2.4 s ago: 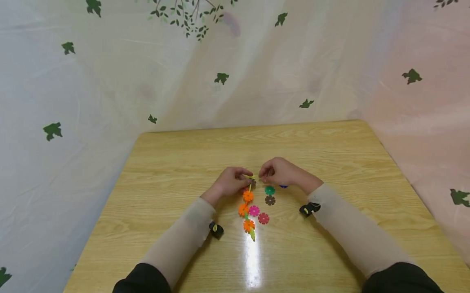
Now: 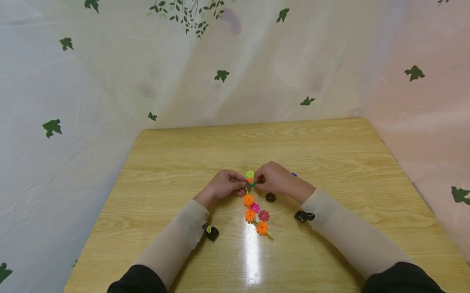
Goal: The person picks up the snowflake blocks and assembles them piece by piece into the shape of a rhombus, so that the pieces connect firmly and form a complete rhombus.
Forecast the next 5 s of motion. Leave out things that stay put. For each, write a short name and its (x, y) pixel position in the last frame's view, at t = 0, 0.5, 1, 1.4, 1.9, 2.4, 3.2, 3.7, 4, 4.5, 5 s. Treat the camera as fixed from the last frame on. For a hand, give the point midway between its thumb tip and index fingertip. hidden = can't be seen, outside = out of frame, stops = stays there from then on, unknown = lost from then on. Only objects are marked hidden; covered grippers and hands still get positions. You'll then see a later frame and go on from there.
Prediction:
teal green snowflake block: (253, 185) (253, 188) (250, 188) (250, 189) (249, 190) (251, 187) (247, 194) (249, 195) (248, 195) stops
brown snowflake block: (270, 197) (270, 197) (270, 197) (270, 197) (270, 197) (270, 197) (266, 194) (257, 191) (255, 193) stops
left hand: (247, 184) (247, 184) (246, 184) (247, 184) (247, 184) (247, 183) (244, 188) (250, 193) (249, 193) (247, 188) (243, 191)
right hand: (255, 188) (257, 190) (256, 192) (257, 191) (256, 191) (255, 190) (269, 194) (259, 191) (258, 191) stops

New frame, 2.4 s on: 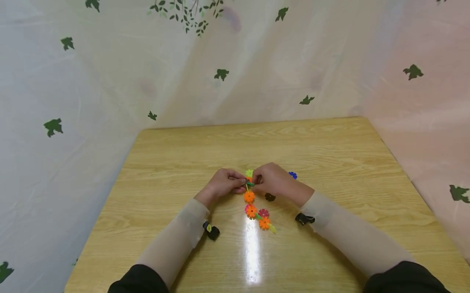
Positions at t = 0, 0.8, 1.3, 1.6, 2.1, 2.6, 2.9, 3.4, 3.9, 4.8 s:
brown snowflake block: (269, 196) (266, 192) (256, 189) (255, 191) stops
left hand: (246, 181) (244, 186) (249, 191) (248, 191) (247, 186) (243, 189) (245, 189) (244, 188) (242, 189) (246, 188)
right hand: (254, 188) (269, 192) (259, 189) (258, 189) (255, 188) (254, 188) (256, 187) (256, 186) (254, 186) (283, 178)

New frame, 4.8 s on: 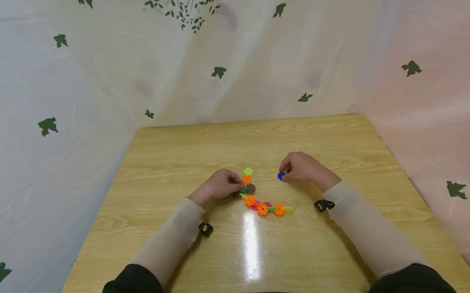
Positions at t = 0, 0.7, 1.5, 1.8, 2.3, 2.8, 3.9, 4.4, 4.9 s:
blue snowflake block: (281, 175) (280, 176) (259, 182) (257, 182) (254, 184) (253, 185) stops
red snowflake block: (267, 205) (267, 205) (267, 205) (267, 205) (267, 205) (267, 205) (265, 189) (261, 184) (260, 186)
right hand: (281, 177) (280, 178) (260, 184) (259, 185) (257, 187) (256, 187) (268, 190) (264, 181) (261, 183)

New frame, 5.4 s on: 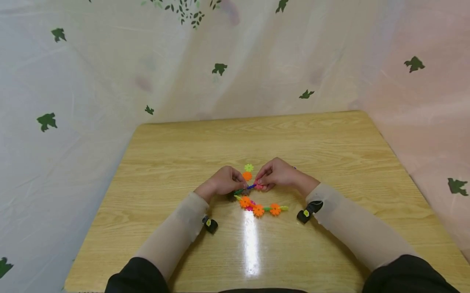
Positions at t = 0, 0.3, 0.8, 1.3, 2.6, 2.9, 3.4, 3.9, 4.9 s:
chain of linked snowflake blocks: (253, 206) (256, 206) (256, 206) (255, 207) (264, 207) (265, 207) (265, 209) (261, 212) (258, 210)
teal green snowflake block: (239, 192) (240, 193) (239, 198) (239, 199) (247, 206) (248, 207) (248, 209) (243, 211) (241, 207)
brown snowflake block: (246, 191) (247, 192) (245, 195) (244, 195) (250, 199) (250, 200) (251, 202) (246, 204) hidden
blue snowflake block: (251, 186) (252, 187) (249, 189) (250, 189) (251, 190) (252, 191) (252, 193) (249, 196) hidden
blue snowflake block: (292, 170) (292, 170) (292, 170) (290, 172) (261, 182) stops
left hand: (246, 186) (247, 186) (245, 184) (254, 183) (252, 183) (253, 183) (253, 185) (253, 187) (258, 192)
right hand: (258, 182) (259, 179) (285, 164) (290, 174) (264, 186) (264, 186) (263, 185) (260, 188) (280, 205)

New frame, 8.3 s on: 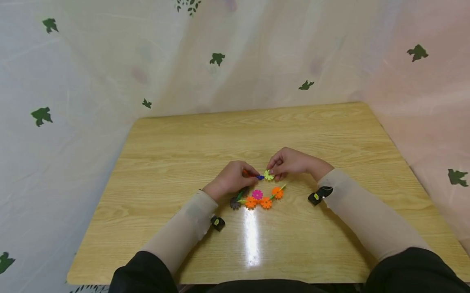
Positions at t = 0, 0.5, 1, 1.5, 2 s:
orange snowflake block: (246, 173) (246, 173) (246, 173) (246, 168) (246, 163)
right hand: (270, 173) (270, 174) (268, 174) (264, 170) (246, 164)

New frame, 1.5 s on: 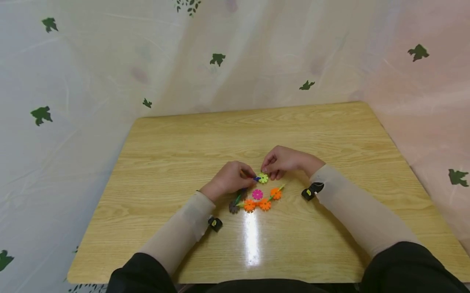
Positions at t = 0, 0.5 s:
right hand: (263, 171) (245, 166)

